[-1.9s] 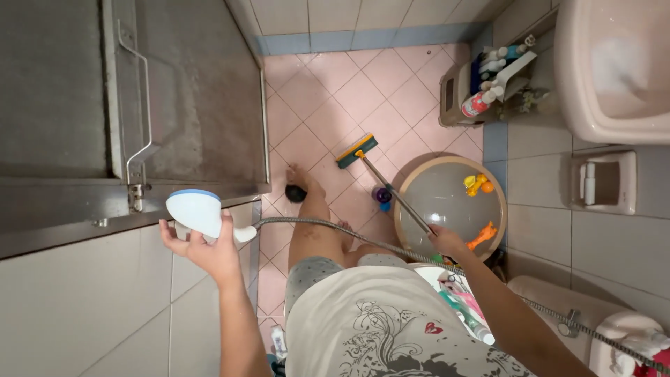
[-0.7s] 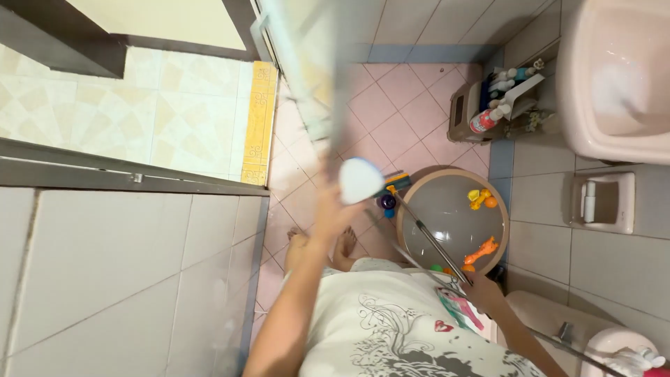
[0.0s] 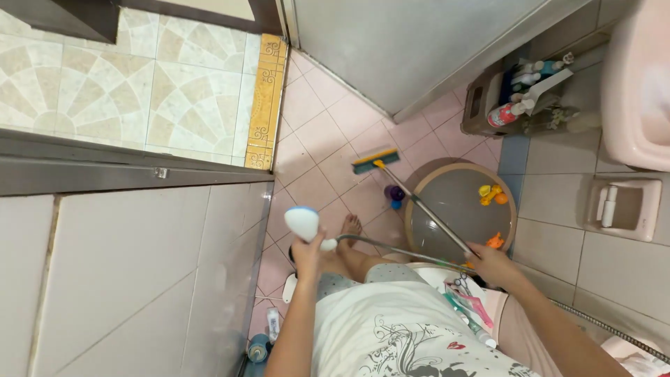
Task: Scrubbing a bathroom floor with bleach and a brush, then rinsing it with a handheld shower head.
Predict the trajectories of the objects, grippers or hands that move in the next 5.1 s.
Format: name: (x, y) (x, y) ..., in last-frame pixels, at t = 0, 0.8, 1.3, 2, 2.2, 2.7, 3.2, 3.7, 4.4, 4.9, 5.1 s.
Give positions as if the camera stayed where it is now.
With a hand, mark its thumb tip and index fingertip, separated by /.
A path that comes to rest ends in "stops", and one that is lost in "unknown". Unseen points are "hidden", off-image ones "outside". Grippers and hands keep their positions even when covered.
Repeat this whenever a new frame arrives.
white handheld shower head with blue rim: (305, 225) (279, 264) (282, 269) (294, 222) (296, 220) (299, 233) (283, 236) (286, 234) (286, 233) stops
long-handled green and yellow scrub brush: (414, 197) (365, 186) (362, 202) (315, 178) (312, 140) (345, 162) (339, 132) (339, 80) (332, 121) (336, 76) (332, 117)
left hand: (325, 229)/(318, 225) (299, 264)/(295, 263) (300, 267)/(297, 267) (311, 226)/(303, 224) (311, 222)/(304, 221) (315, 234)/(311, 235) (300, 236)/(297, 237) (302, 235)/(298, 236) (302, 235)/(296, 233) (302, 230)/(295, 230) (303, 229)/(298, 228)
right hand: (467, 254)/(464, 247) (413, 240)/(410, 225) (397, 261)/(400, 247) (339, 213)/(345, 208) (329, 204)/(330, 201) (399, 190)/(402, 191) (397, 142)/(409, 141) (391, 98)/(407, 101) (392, 122)/(405, 124) (385, 102)/(399, 106) (379, 153)/(388, 159)

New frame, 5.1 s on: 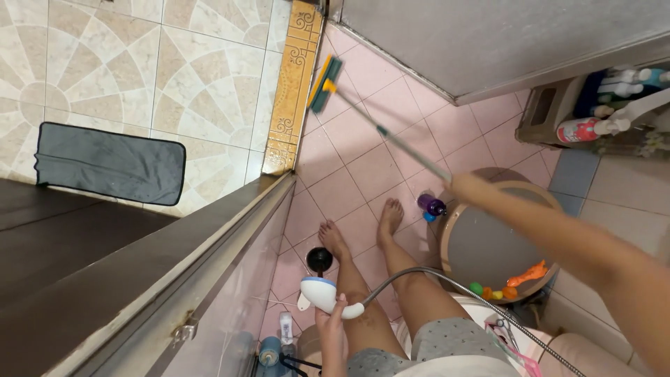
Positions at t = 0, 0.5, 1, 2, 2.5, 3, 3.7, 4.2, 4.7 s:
white handheld shower head with blue rim: (321, 294) (323, 294) (325, 292) (328, 293) (325, 293) (326, 297) (322, 280) stops
long-handled green and yellow scrub brush: (382, 131) (397, 144) (369, 176) (341, 193) (336, 191) (339, 205) (339, 229) (357, 119) (347, 186)
left hand: (341, 297)/(335, 292) (344, 301)/(338, 294) (344, 297)/(340, 289) (346, 297)/(341, 289) (343, 299)/(337, 289) (346, 303)/(337, 292) (340, 290)/(333, 280) (337, 290)/(330, 283) (338, 284)/(331, 278)
right hand: (442, 183)/(454, 189) (469, 184)/(486, 185) (415, 249)/(417, 240) (363, 263)/(363, 280) (349, 254)/(346, 261) (353, 271)/(348, 260) (351, 291)/(358, 308) (370, 173)/(374, 188) (378, 257)/(383, 261)

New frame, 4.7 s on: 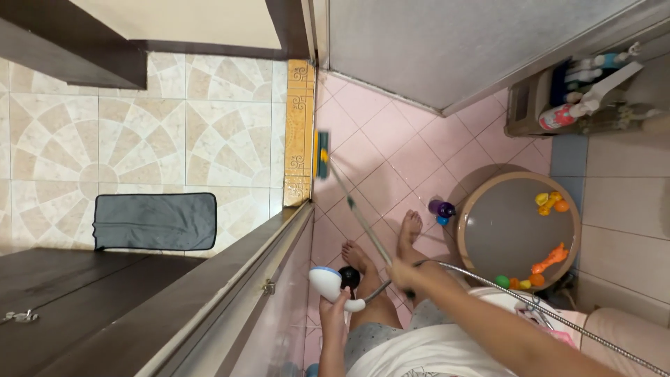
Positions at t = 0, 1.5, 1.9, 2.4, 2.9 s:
white handheld shower head with blue rim: (328, 285) (325, 296) (325, 305) (323, 292) (321, 297)
long-handled green and yellow scrub brush: (351, 201) (347, 185) (341, 213) (329, 166) (331, 179)
left hand: (347, 290)/(341, 285) (343, 300)/(337, 293) (342, 305)/(339, 301) (342, 296)/(337, 291) (340, 299)/(334, 296)
right hand: (385, 268)/(391, 271) (367, 265)/(371, 263) (348, 278)/(344, 258) (350, 253)/(346, 243) (348, 253)/(346, 243)

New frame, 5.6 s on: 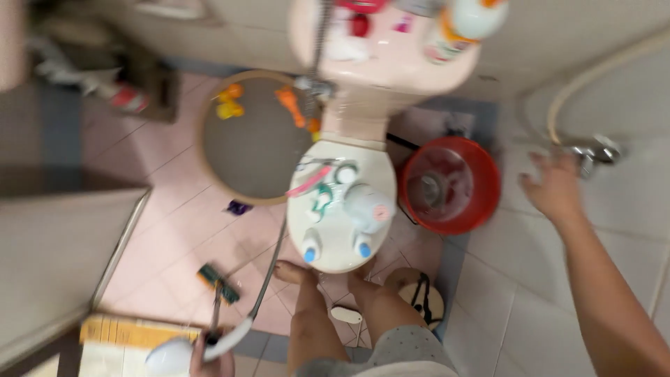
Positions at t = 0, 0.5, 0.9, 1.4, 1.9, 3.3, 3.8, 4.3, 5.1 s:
white handheld shower head with blue rim: (174, 357) (184, 356) outside outside outside outside outside outside outside
long-handled green and yellow scrub brush: (217, 301) (163, 337) outside outside (104, 333) (109, 321) (104, 320) (102, 322) (108, 317)
left hand: (196, 338)/(204, 327) (205, 342)/(205, 339) outside outside outside outside outside outside (129, 364)/(142, 364)

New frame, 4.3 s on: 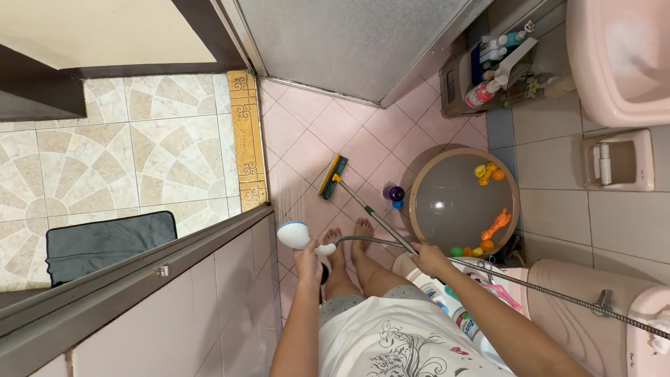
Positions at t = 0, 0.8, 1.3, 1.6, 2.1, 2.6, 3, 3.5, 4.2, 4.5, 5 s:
white handheld shower head with blue rim: (296, 237) (318, 253) (324, 246) (322, 243) (324, 240) (322, 240) (324, 244) (324, 254) stops
long-handled green and yellow scrub brush: (367, 209) (367, 208) (334, 171) (328, 155) (324, 166) (308, 154) (305, 151) (317, 171) (320, 171) (302, 120) (320, 175)
left hand: (315, 238)/(307, 234) (339, 252)/(327, 249) (344, 244)/(337, 243) (342, 242)/(335, 241) (344, 241)/(337, 238) (341, 241)/(334, 238) (343, 243)/(334, 238) (343, 252)/(336, 250) stops
right hand: (410, 255)/(411, 241) (425, 238)/(420, 224) (386, 194)/(381, 188) (379, 170)/(380, 169) (370, 201)/(369, 195) (342, 199)/(344, 197) (328, 205)/(332, 193) (352, 223)/(351, 208) (366, 209)/(360, 187) (336, 161)/(336, 154) (365, 224)/(358, 210)

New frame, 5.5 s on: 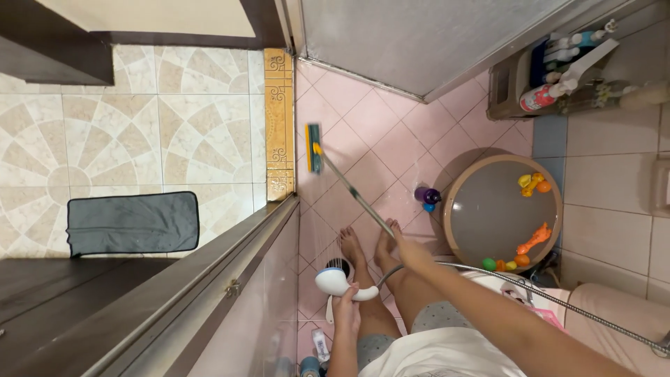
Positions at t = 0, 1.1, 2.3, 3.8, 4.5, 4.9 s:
white handheld shower head with blue rim: (335, 283) (333, 284) (343, 234) (449, 220) (529, 237) (537, 239)
long-handled green and yellow scrub brush: (354, 193) (343, 168) (351, 168) (411, 205) (487, 206) (495, 211)
grey metal door with handle: (424, 40) (424, 40) (424, 40) (424, 40) outside outside
left hand: (355, 287)/(350, 281) (354, 289)/(348, 283) (361, 244)/(359, 236) (484, 285)/(492, 290) outside (602, 44)/outside
right hand: (401, 247)/(395, 227) (387, 219)/(390, 201) (373, 244)/(364, 230) (433, 264)/(438, 261) (490, 271)/(486, 272) (494, 267)/(488, 270)

